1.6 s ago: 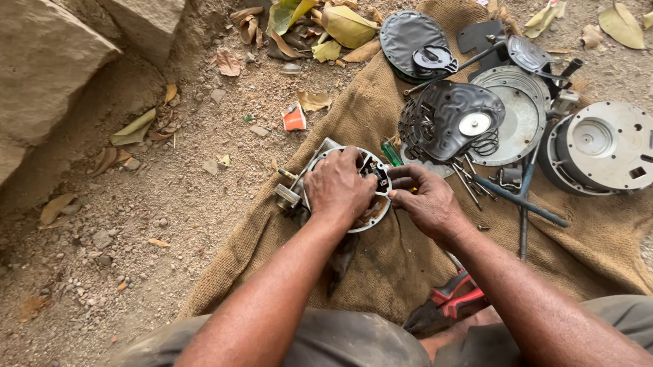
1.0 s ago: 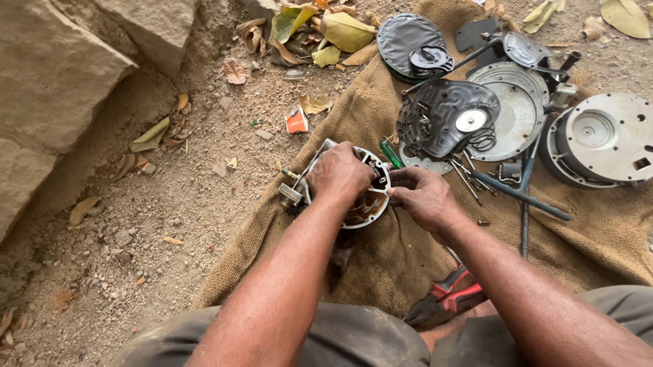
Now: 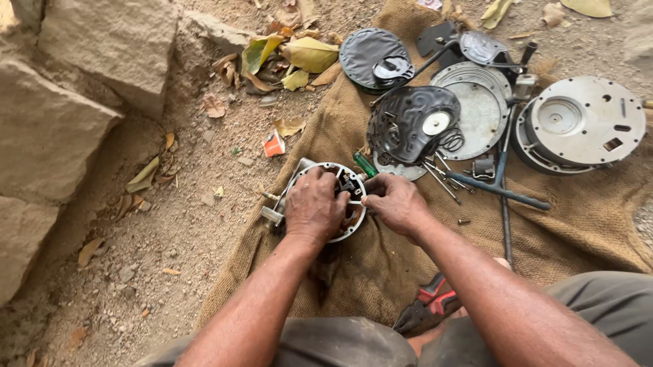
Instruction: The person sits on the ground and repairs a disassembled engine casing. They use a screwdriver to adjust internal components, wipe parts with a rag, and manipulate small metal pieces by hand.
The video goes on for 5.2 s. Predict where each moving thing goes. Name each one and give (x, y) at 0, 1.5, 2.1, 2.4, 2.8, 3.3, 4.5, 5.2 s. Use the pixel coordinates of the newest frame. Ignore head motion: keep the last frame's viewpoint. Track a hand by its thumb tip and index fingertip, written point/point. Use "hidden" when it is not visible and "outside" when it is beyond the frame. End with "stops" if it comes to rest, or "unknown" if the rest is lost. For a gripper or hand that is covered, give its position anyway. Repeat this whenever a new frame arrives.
left hand: (348, 194)/(332, 186) (330, 189)/(321, 188) (331, 192)/(325, 189) (329, 187)/(323, 189) (328, 188)/(324, 183) (341, 189)/(332, 190) stops

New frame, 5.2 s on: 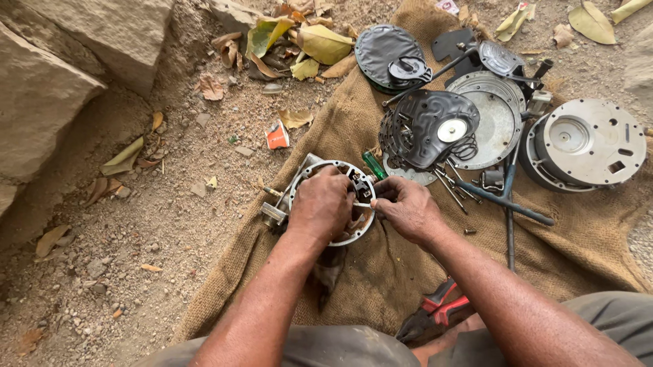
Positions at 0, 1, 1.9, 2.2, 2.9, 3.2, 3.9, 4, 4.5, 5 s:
small dark metal lever: (358, 186) (358, 188) (360, 186) (360, 189) (360, 187) (360, 186) (355, 190) (354, 189) (345, 197) (350, 194)
left hand: (355, 194)/(347, 193) (351, 194)/(351, 189) (347, 189)/(353, 180) (353, 194)/(354, 183) (351, 195)/(357, 189) (351, 197)/(356, 185) (349, 197)/(343, 164) (349, 197)/(343, 166) (334, 191)/(325, 181) (330, 202)/(326, 198)
right hand: (375, 204)/(374, 194) (374, 204)/(376, 195) (375, 205)/(376, 193) (376, 204)/(376, 194) (374, 205)/(376, 193) (375, 205)/(376, 193) (363, 186)/(381, 188) stops

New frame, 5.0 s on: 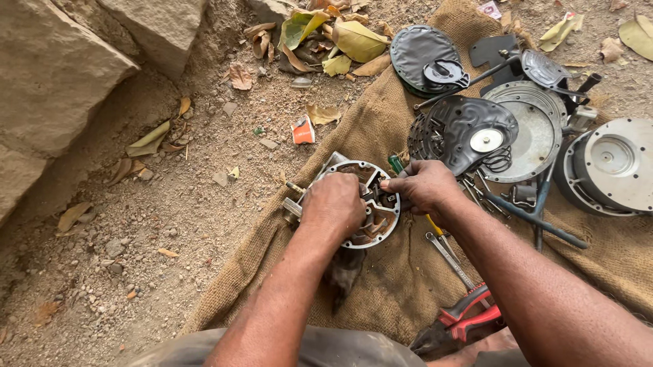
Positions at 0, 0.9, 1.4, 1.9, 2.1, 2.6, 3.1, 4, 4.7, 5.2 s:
green and yellow screwdriver: (397, 165) (397, 165) (397, 165) (397, 165) (397, 165) (397, 165) (397, 165) (397, 165) (414, 205) (410, 172)
left hand: (350, 200)/(346, 196) (352, 200)/(345, 194) (371, 186)/(349, 188) (377, 193)/(352, 188) (378, 193)/(352, 186) (378, 192)/(350, 195) (366, 191)/(347, 190) (329, 211)/(317, 206) (356, 233)/(355, 197) (345, 239)/(360, 201)
right hand: (382, 183)/(396, 185) (383, 183)/(397, 186) (381, 182)/(396, 185) (384, 178)/(395, 186) (384, 176)/(395, 184) (380, 183)/(389, 186) (386, 175)/(388, 185) (379, 186)/(401, 183) (434, 232)/(444, 225) (413, 206)/(411, 208)

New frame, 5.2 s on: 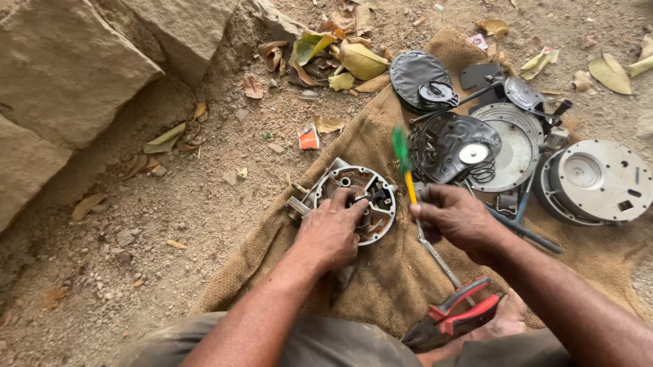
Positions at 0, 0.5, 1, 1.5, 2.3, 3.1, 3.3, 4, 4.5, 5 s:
green and yellow screwdriver: (408, 178) (434, 161) (429, 164) (422, 167) (442, 181) (430, 172) (419, 174) (577, 128) (630, 116) (638, 117)
left hand: (348, 235)/(363, 202) (348, 236)/(365, 202) (348, 238)/(363, 203) (350, 238)/(365, 200) (347, 237)/(362, 201) (347, 237)/(360, 202) (345, 242)/(359, 201) (343, 211)/(340, 197) (363, 209)/(361, 180) (368, 202)/(371, 189)
right hand: (411, 207)/(409, 210) (399, 172)/(408, 164) (395, 171)/(401, 170) (392, 175)/(398, 167) (403, 189)/(409, 184) (395, 180)/(398, 180) (386, 179)/(392, 175) (521, 179)/(523, 175) (564, 151)/(566, 151) (570, 145)/(571, 144)

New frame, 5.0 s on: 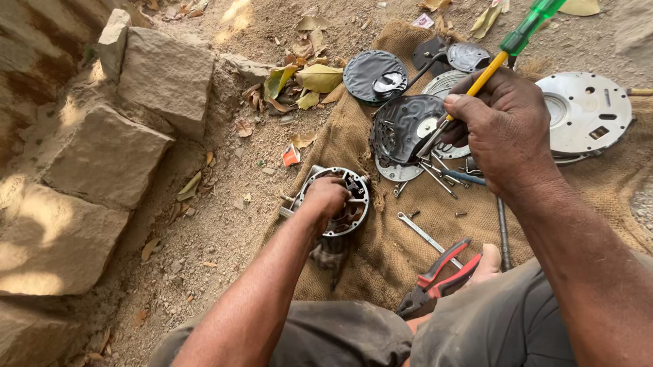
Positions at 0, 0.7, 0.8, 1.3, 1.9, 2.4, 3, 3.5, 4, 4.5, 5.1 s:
green and yellow screwdriver: (509, 49) (510, 52) (507, 53) (504, 56) (430, 93) (415, 102) (413, 103) (409, 107) (408, 110) (408, 111) (381, 188)
small dark metal lever: (349, 187) (344, 191) (343, 192) (351, 185) (348, 188) (351, 187) (357, 184) (354, 184) (356, 183) (348, 176) (320, 202)
left hand: (348, 197)/(352, 184) (322, 209)/(328, 195) (321, 214)/(329, 191) (340, 206)/(350, 181) (343, 197)/(343, 177) (345, 197)/(345, 179) (345, 187)/(344, 192) (354, 193)/(345, 180) (347, 189)/(343, 183) (351, 183)/(346, 173) (314, 202)/(322, 192)
right hand: (451, 99)/(454, 96) (450, 100)/(453, 98) (450, 102)/(451, 100) (450, 104)/(451, 101) (408, 137)/(409, 134) (403, 145)/(407, 142) (400, 148)/(404, 143) (399, 151)/(405, 145) (398, 152)/(400, 142) (397, 152)/(402, 144) (402, 214)/(404, 203)

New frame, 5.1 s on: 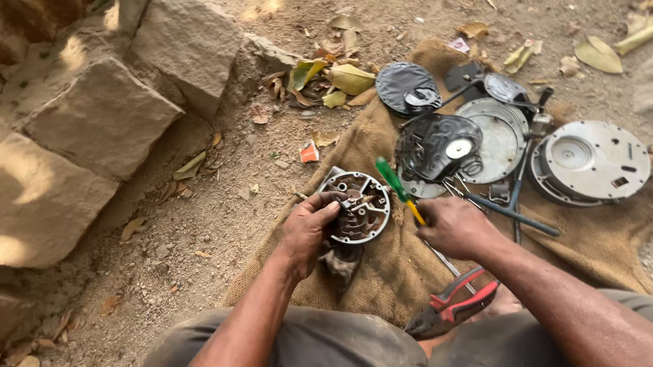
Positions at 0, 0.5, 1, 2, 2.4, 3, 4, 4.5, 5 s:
green and yellow screwdriver: (407, 200) (383, 220) (383, 220) (383, 220) (383, 220) (383, 220) (383, 220) (383, 220) hidden
dark greasy rag: (342, 262) (334, 273) (341, 245) (357, 193) (363, 202) (354, 207) (355, 201) stops
small dark metal lever: (345, 205) (340, 201) (316, 188) (344, 200) (351, 210) (340, 214) (337, 210) (355, 206) (338, 200)
left hand: (338, 203)/(346, 195) (329, 199)/(337, 192) (307, 185)/(315, 180) (339, 199)/(349, 197) (334, 202)/(342, 202) (335, 200)/(344, 202) (330, 198)/(333, 185) (346, 211)/(356, 201) (337, 209)/(342, 186)
right hand: (419, 229)/(420, 218) (341, 288)/(326, 261) (347, 214)/(343, 237) (354, 207)/(356, 200) (372, 202)/(369, 202) (349, 208)/(347, 209) (345, 219)/(344, 212) (364, 201)/(372, 212) (360, 200)/(359, 191)

